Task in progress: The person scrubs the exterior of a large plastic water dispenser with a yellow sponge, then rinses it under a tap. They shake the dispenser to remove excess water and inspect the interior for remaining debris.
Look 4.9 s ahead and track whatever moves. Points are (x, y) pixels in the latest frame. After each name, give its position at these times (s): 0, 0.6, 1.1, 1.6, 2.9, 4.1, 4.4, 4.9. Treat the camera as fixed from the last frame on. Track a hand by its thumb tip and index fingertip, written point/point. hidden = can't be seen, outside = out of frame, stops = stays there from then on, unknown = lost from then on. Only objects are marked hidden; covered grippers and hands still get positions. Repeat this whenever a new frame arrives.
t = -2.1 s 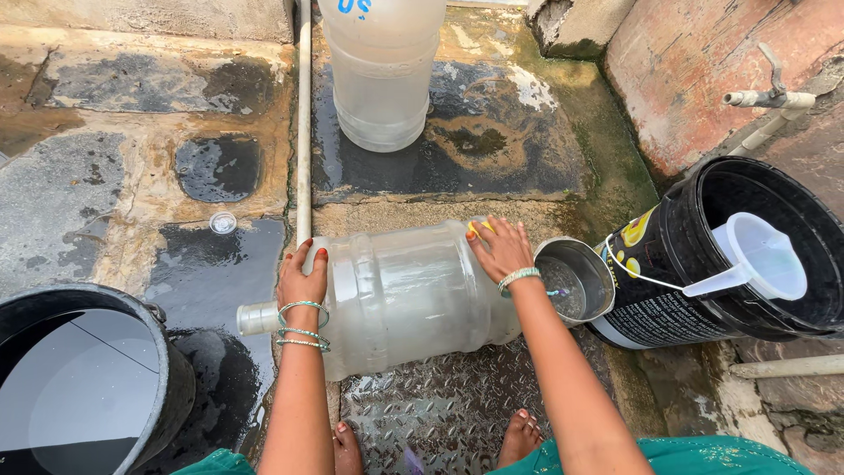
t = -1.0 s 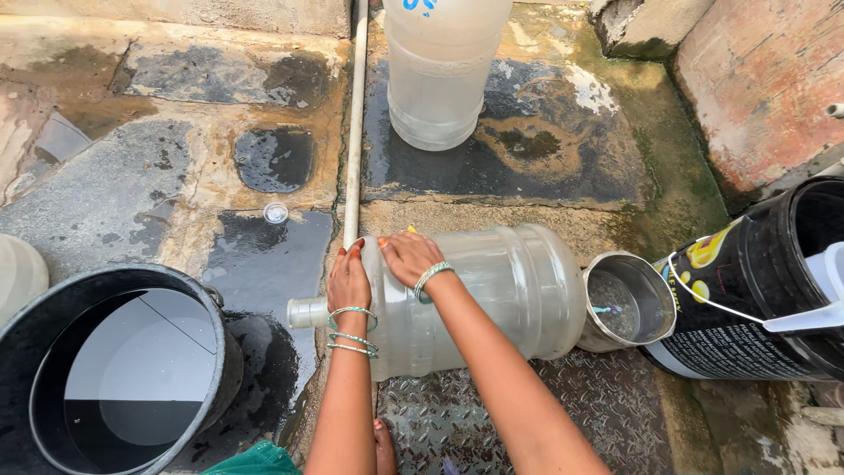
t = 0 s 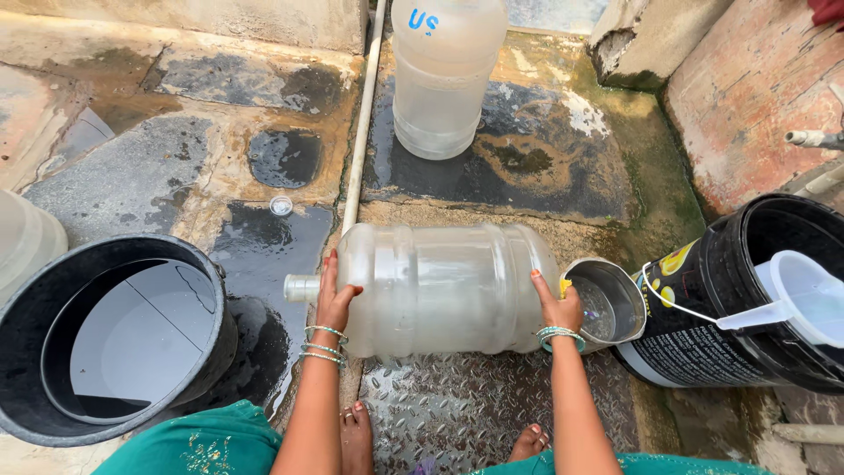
large clear plastic water jug: (435, 290) (442, 298) (442, 284) (443, 284) (454, 276) (450, 307) (449, 304) (451, 295)
yellow sponge: (564, 286) (390, 273) (400, 276) (511, 253) (374, 227) (553, 265) (441, 277) (420, 272)
left hand: (357, 282)/(336, 248) (378, 258)/(377, 238) (377, 253)/(374, 235) (374, 252)/(372, 234) (348, 242)/(352, 236) (380, 270)/(338, 262) (378, 267)/(348, 253) (365, 259)/(363, 248)
right hand: (533, 277)/(558, 292) (366, 314)/(388, 270) (369, 312)/(391, 275) (462, 267)/(503, 243) (364, 253)/(353, 235) (508, 275)/(548, 255) (415, 319)/(440, 269) (397, 313)/(411, 272)

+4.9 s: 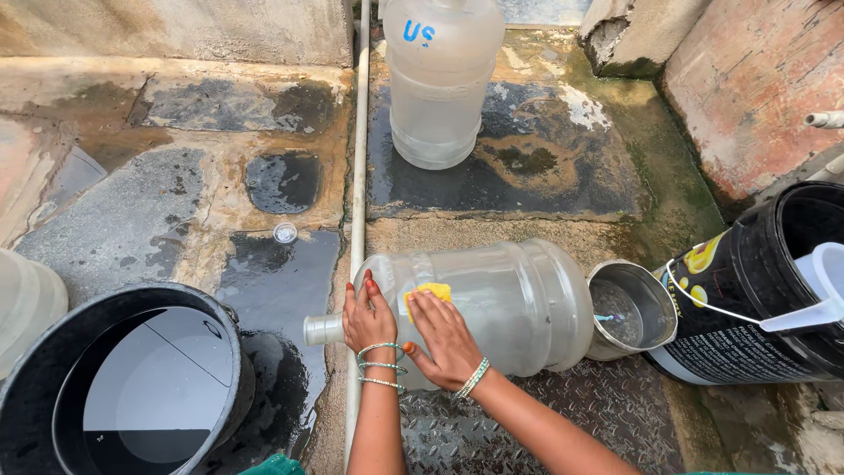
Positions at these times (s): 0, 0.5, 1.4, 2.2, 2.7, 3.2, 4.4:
yellow sponge: (429, 296) (404, 262) (489, 317) (559, 272) (498, 258) (365, 266) (589, 293)
left hand: (370, 285)/(367, 273) (362, 283)/(367, 271) (368, 272)/(359, 268) (361, 291)/(335, 298) (352, 295)/(347, 288) (348, 294)/(350, 285) (326, 311)/(292, 340)
right hand: (410, 341)/(419, 295) (389, 283)/(385, 267) (457, 357)/(482, 316) (526, 281)/(556, 264) (474, 261)/(499, 241) (359, 272)/(366, 247) (569, 295)/(586, 289)

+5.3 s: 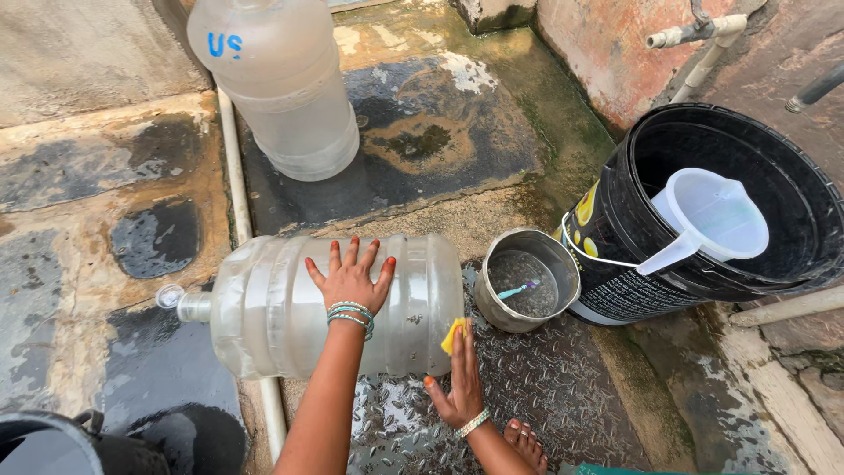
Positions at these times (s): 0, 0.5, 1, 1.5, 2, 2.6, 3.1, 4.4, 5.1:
large clear plastic water jug: (332, 306) (331, 300) (329, 296) (337, 311) (363, 324) (322, 298) (292, 346) (257, 336) (286, 372)
yellow sponge: (455, 335) (434, 310) (414, 286) (393, 261) (379, 292) (324, 258) (217, 262) (483, 364) (473, 378)
left hand: (391, 260)/(375, 239) (390, 259)/(373, 240) (390, 258)/(373, 240) (369, 262)/(367, 248) (205, 314)/(237, 325) (214, 243)/(187, 230) (289, 335)/(256, 272) (234, 294)/(181, 278) (37, 334)/(11, 308)
right hand: (428, 373)/(461, 321) (465, 309)/(443, 311) (486, 294)/(451, 299) (380, 299)/(400, 256) (354, 338)/(378, 286) (330, 302)/(355, 244) (310, 354)/(256, 238) (449, 343)/(456, 336) (429, 307)/(421, 309)

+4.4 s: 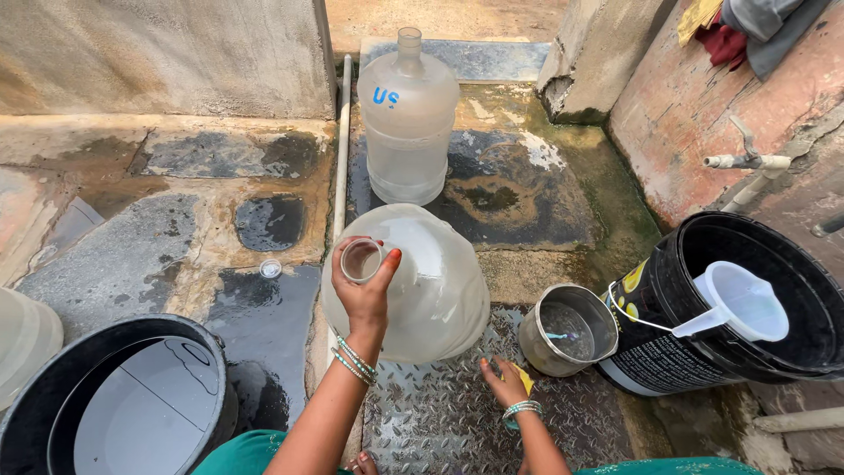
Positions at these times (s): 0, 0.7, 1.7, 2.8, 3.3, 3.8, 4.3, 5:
large clear plastic water jug: (404, 284) (391, 328) (399, 270) (442, 232) (451, 240) (394, 279) (395, 334) (471, 201)
left hand: (398, 252)/(367, 234) (300, 242)/(290, 224) (204, 261)/(197, 238) (60, 321)/(77, 269) (117, 297)/(121, 252) (212, 247)/(197, 217) (275, 231)/(256, 220) (251, 235)/(263, 234)
right hand: (496, 354)/(498, 355) (490, 316)/(477, 322) (566, 299)/(553, 280) (625, 303)/(599, 274) (616, 296)/(594, 271) (546, 302)/(534, 303) (510, 325)/(505, 328) (652, 288)/(679, 204)

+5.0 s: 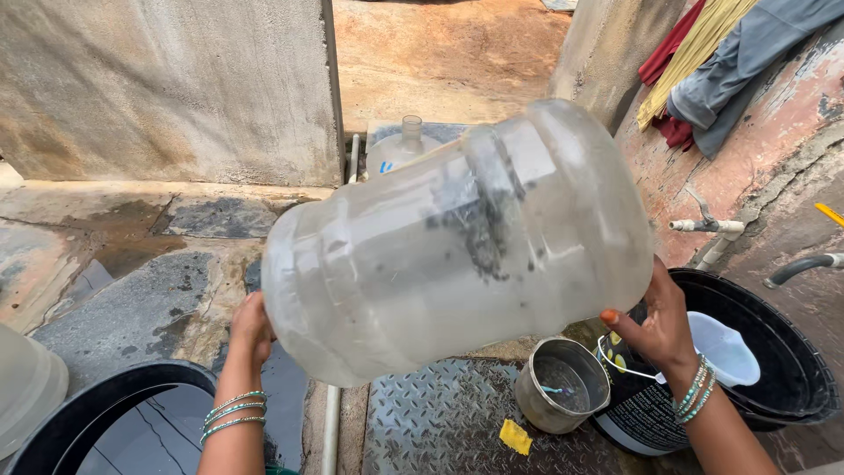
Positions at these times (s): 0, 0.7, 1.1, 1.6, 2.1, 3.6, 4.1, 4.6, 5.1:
large clear plastic water jug: (455, 248) (515, 208) (465, 316) (485, 243) (454, 326) (465, 260) (459, 306) (473, 258) (461, 310)
left hand: (266, 282)/(277, 283) (239, 236)/(225, 232) (295, 283)/(289, 305) (253, 273)/(258, 259) (287, 291)/(293, 322) (262, 282)/(255, 263) (278, 281)/(280, 296) (264, 280)/(257, 269) (285, 294)/(294, 317)
right hand: (598, 310)/(617, 245) (761, 276)/(705, 235) (621, 289)/(593, 286) (678, 290)/(650, 258) (596, 300)/(578, 302) (657, 294)/(629, 267) (636, 295)/(605, 285) (689, 301)/(652, 271) (640, 293)/(612, 284)

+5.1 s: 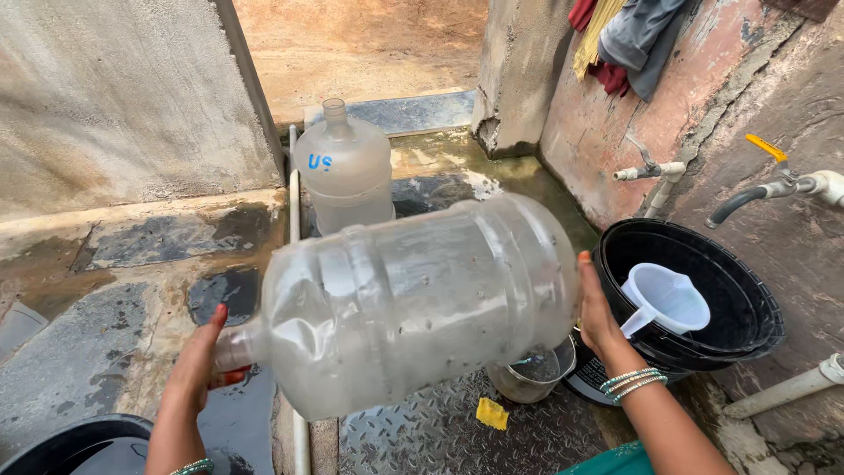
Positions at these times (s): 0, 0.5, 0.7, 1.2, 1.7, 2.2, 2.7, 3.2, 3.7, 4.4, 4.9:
large clear plastic water jug: (413, 303) (403, 261) (440, 266) (424, 382) (421, 247) (426, 375) (375, 234) (430, 379) (444, 244) (413, 375) (439, 283)
left hand: (220, 316)/(236, 338) (172, 322)/(161, 304) (161, 323)/(158, 322) (268, 350)/(254, 397) (126, 321)/(131, 321) (253, 338)/(256, 386) (137, 329)/(135, 328) (261, 348)/(265, 390) (139, 335)/(142, 320) (253, 348)/(255, 376) (158, 319)/(165, 328)
right hand: (589, 259)/(564, 251) (598, 279)/(582, 242) (632, 267)/(590, 238) (519, 312)/(529, 334) (659, 267)/(605, 231) (525, 307)/(530, 328) (672, 278)/(596, 233) (536, 307)/(542, 316) (680, 272)/(620, 228) (512, 307)/(521, 323) (629, 276)/(592, 244)

